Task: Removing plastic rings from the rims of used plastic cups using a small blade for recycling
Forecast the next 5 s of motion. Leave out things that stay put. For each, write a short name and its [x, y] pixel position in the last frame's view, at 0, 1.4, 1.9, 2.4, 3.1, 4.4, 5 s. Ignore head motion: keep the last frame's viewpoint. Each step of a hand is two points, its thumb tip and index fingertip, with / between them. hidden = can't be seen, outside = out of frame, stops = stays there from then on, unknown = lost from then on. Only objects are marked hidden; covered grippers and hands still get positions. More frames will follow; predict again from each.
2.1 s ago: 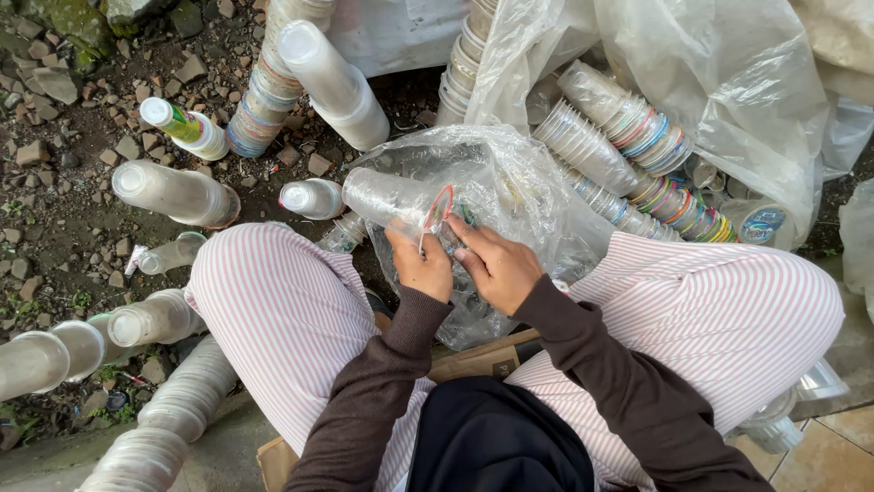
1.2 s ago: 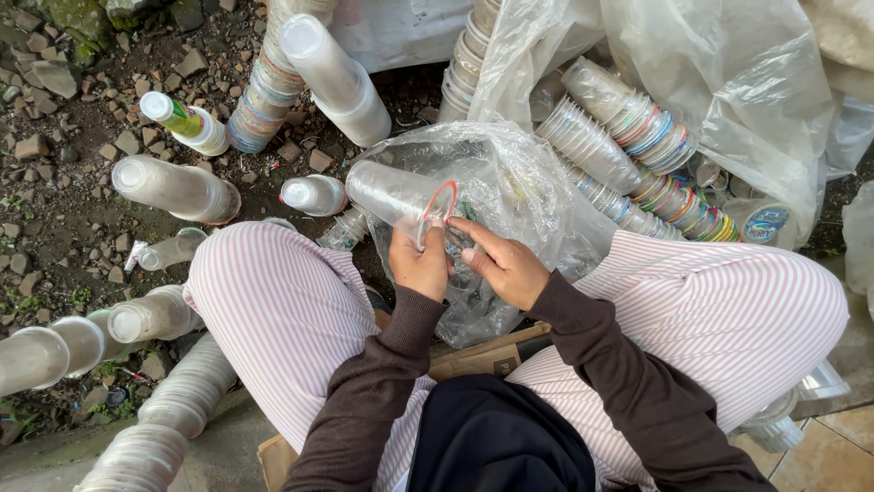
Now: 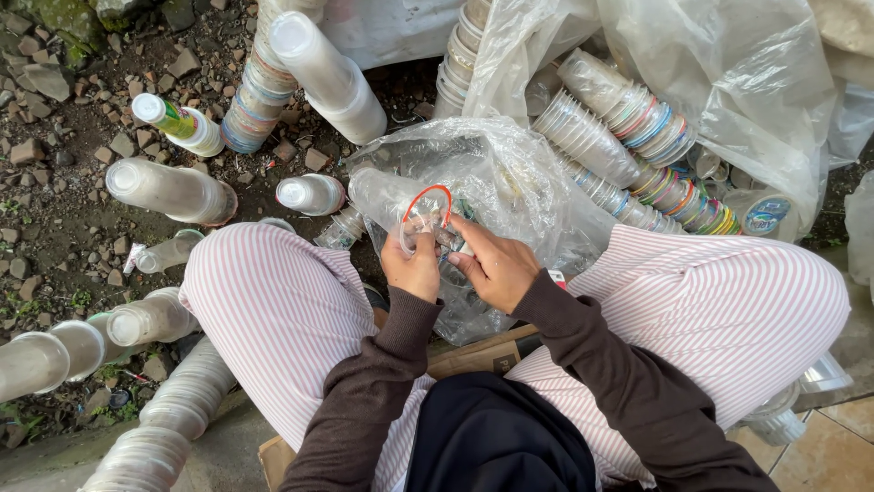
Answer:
clear plastic cup with orange rim: [400, 205] [402, 206] [406, 205] [416, 207] [437, 210] [408, 195] [416, 188]
red, white and black utility knife: [505, 261] [507, 253] [508, 251] [521, 251] [505, 217] [474, 239] [473, 241]
left hand: [425, 234]/[427, 226] [433, 225]/[429, 221] [438, 225]/[433, 220] [445, 231]/[440, 230] [455, 244]/[452, 237] [425, 224]/[435, 237] [433, 215]/[430, 227]
right hand: [454, 256]/[446, 214] [459, 238]/[450, 211] [460, 246]/[462, 202] [461, 237]/[462, 210] [473, 218]/[482, 208] [466, 243]/[458, 215] [465, 243]/[452, 223]

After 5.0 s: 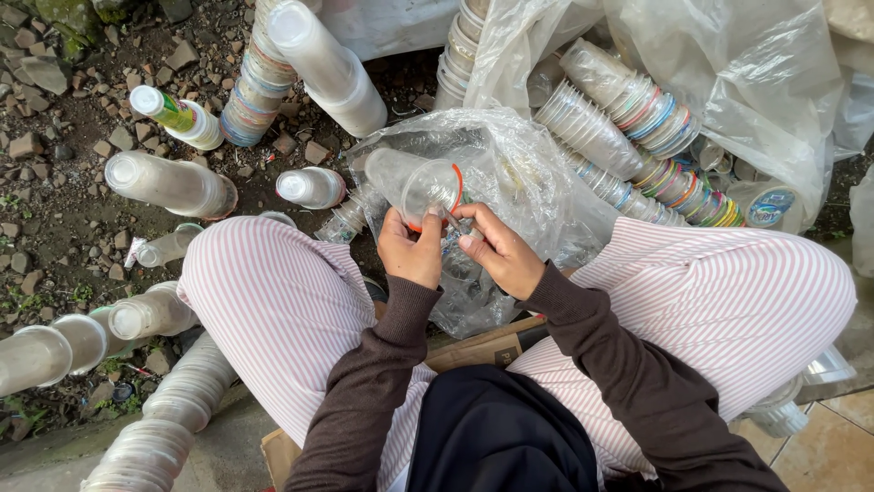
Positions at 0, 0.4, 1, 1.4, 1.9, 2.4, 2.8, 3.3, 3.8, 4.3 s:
clear plastic cup with orange rim: [414, 184] [409, 184] [422, 196] [436, 202] [428, 206] [428, 211] [416, 207] [426, 212] stops
red, white and black utility knife: [471, 238] [481, 229] [563, 225] [504, 212] [505, 254] [507, 253] [502, 254] [507, 246] stops
left hand: [431, 212]/[428, 224] [430, 220]/[420, 235] [435, 228]/[422, 240] [429, 224]/[412, 221] [442, 222]/[423, 220] [447, 233]/[428, 213] [431, 221]/[402, 195] [440, 231]/[415, 202] [445, 233]/[426, 200] [442, 234]/[423, 198]
right hand: [463, 239]/[450, 219] [470, 229]/[460, 202] [483, 212]/[474, 180] [498, 211]/[486, 183] [460, 255]/[469, 199] [457, 258]/[464, 204] [458, 254]/[459, 199] [466, 239]/[462, 195] stops

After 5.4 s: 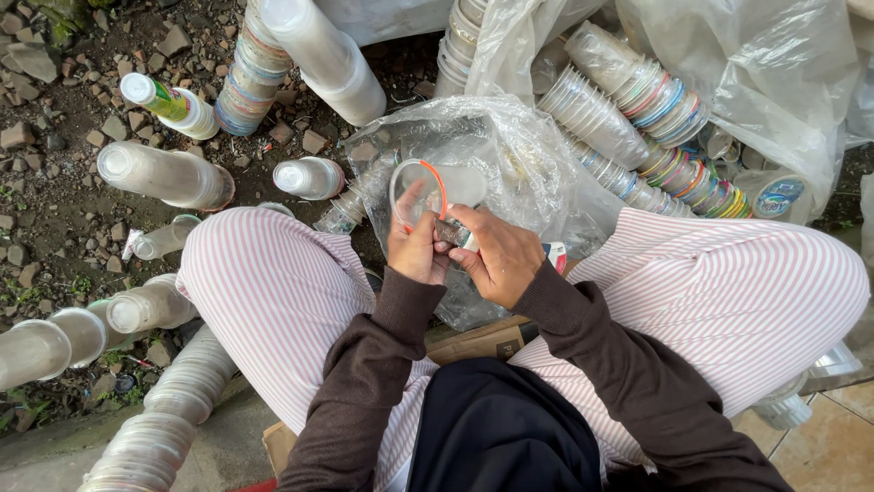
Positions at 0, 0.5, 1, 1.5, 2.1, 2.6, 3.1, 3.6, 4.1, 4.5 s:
clear plastic cup with orange rim: [434, 190] [412, 186] [416, 193] [412, 190] [418, 189] [416, 188] [421, 190] [425, 189] [428, 185] [436, 176]
red, white and black utility knife: [505, 247] [519, 250] [510, 247] [492, 240] [492, 258] [487, 223] [517, 204] [492, 268] stops
left hand: [436, 217]/[415, 183] [416, 206]/[374, 172] [417, 207]/[378, 174] [418, 207]/[376, 178] [424, 203]/[381, 177] [419, 205]/[378, 173] [416, 211]/[386, 179] [432, 207]/[404, 187] [443, 203]/[410, 188] [446, 206]/[425, 194]
right hand: [452, 253]/[450, 206] [452, 240]/[455, 191] [455, 242]/[458, 198] [461, 234]/[466, 188] [484, 213]/[461, 187] [482, 219]/[460, 194] [506, 199]/[485, 161] [487, 222]/[463, 188] [486, 223]/[457, 193] [482, 230]/[456, 200]

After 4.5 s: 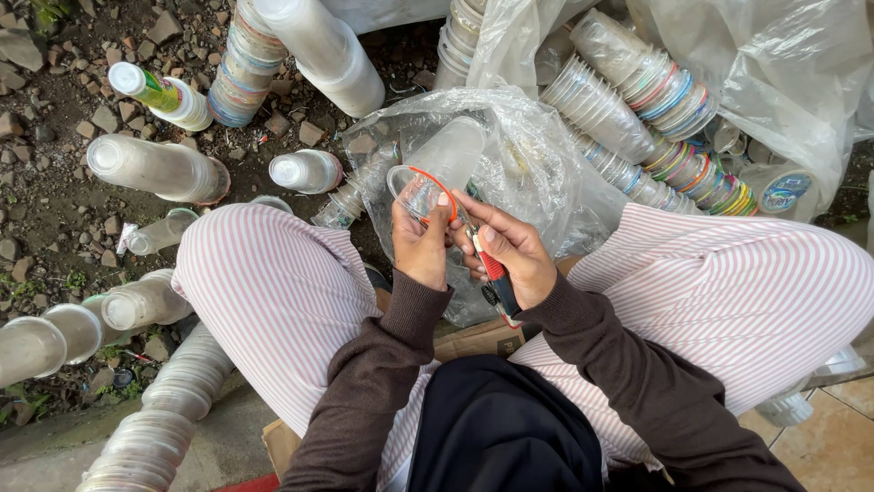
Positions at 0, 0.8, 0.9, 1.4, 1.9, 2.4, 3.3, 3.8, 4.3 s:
clear plastic cup with orange rim: [437, 169] [465, 217] [465, 218] [464, 234] [472, 243] [475, 238] [476, 201] [419, 195] [436, 191]
red, white and black utility knife: [492, 265] [523, 210] [525, 211] [537, 230] [523, 228] [543, 241] [544, 227] [499, 229] [524, 229]
left hand: [446, 200]/[425, 188] [445, 207]/[445, 188] [447, 205]/[445, 188] [465, 204]/[469, 200] [476, 207]/[474, 207] [471, 216]/[473, 208] [490, 223]/[444, 208] [439, 208]/[429, 204] [459, 208]/[427, 195]
right hand: [484, 225]/[457, 194] [493, 213]/[491, 158] [501, 220]/[492, 178] [502, 245]/[492, 191] [511, 237]/[495, 216] [527, 222]/[502, 195] [503, 209]/[521, 217] [486, 233]/[490, 207] [485, 220]/[483, 181]

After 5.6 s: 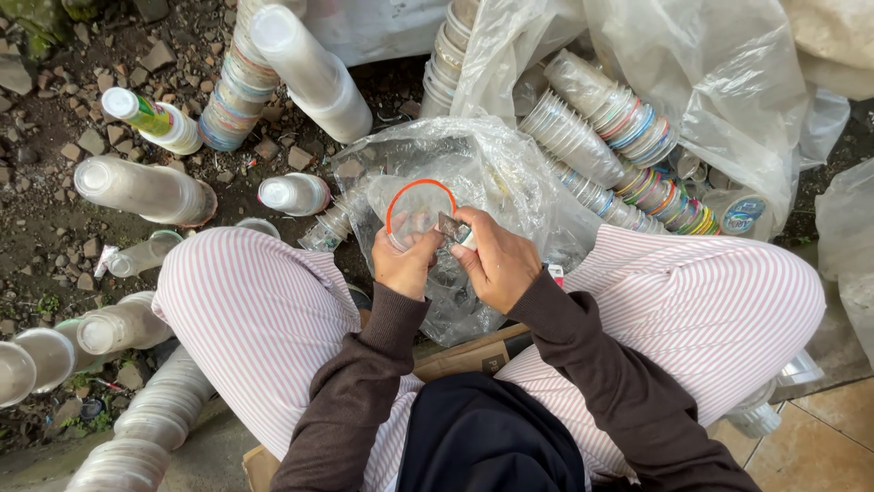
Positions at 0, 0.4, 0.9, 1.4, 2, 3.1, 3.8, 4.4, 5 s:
clear plastic cup with orange rim: [414, 212] [420, 215] [418, 257] [420, 234] [425, 223] [424, 215] [440, 227] [445, 233] [444, 223]
red, white and black utility knife: [497, 250] [473, 233] [455, 268] [465, 258] [499, 232] [482, 256] [481, 250] [491, 244] [502, 248]
left hand: [439, 230]/[406, 218] [446, 233]/[417, 220] [436, 273]/[423, 257] [433, 253]/[418, 237] [429, 233]/[402, 201] [453, 221]/[447, 231] [472, 234]/[467, 249] [476, 240]/[467, 254] [474, 233]/[461, 232]
right hand: [457, 249]/[459, 216] [460, 243]/[463, 202] [453, 281]/[456, 239] [459, 268]/[460, 225] [498, 234]/[476, 202] [470, 264]/[469, 222] [475, 263]/[477, 231] [484, 256]/[480, 224] [493, 246]/[478, 215]

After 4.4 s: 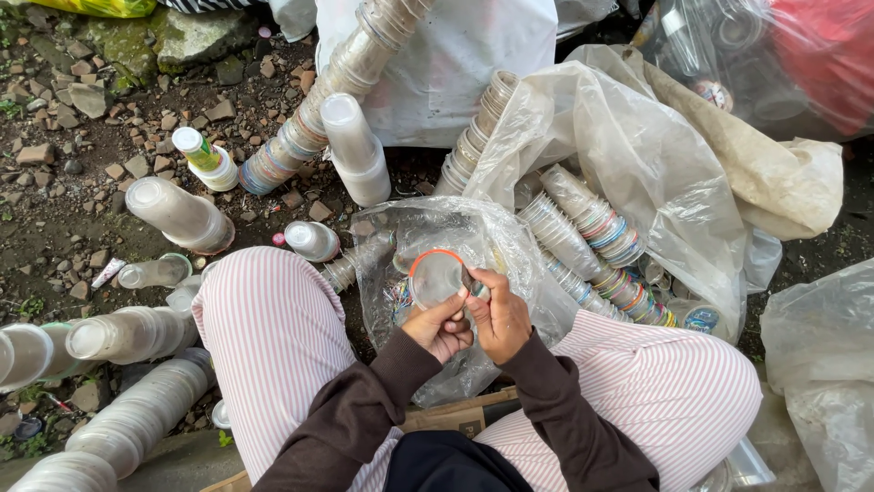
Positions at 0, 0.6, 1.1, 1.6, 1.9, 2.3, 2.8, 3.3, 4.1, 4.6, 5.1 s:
clear plastic cup with orange rim: [438, 279] [438, 271] [453, 267] [456, 264] [463, 287] [466, 291] [372, 246] [174, 380] hidden hidden hidden
red, white and black utility knife: [479, 290] [489, 292] [511, 281] [512, 289] [511, 290] [509, 291] [509, 298] [595, 287] [695, 199] [659, 273] [602, 282]
left hand: [464, 289]/[455, 300] [463, 283]/[451, 283] [475, 290]/[431, 266] [474, 277]/[428, 232] [464, 274]/[467, 252] [465, 277]/[471, 259] [372, 246]/[376, 248] [209, 377]/[141, 383] [199, 350]/[194, 359] [410, 310]/[401, 304] [420, 291]/[421, 293]
right hand: [471, 299]/[472, 271] [482, 288]/[472, 261] [491, 277]/[498, 256] [483, 281]/[495, 283] [485, 281]/[496, 283] [481, 284]/[492, 284] [473, 298]/[489, 276] [570, 258]/[585, 250] [674, 196]/[681, 195] [690, 223]/[684, 220] [639, 228]/[655, 232]

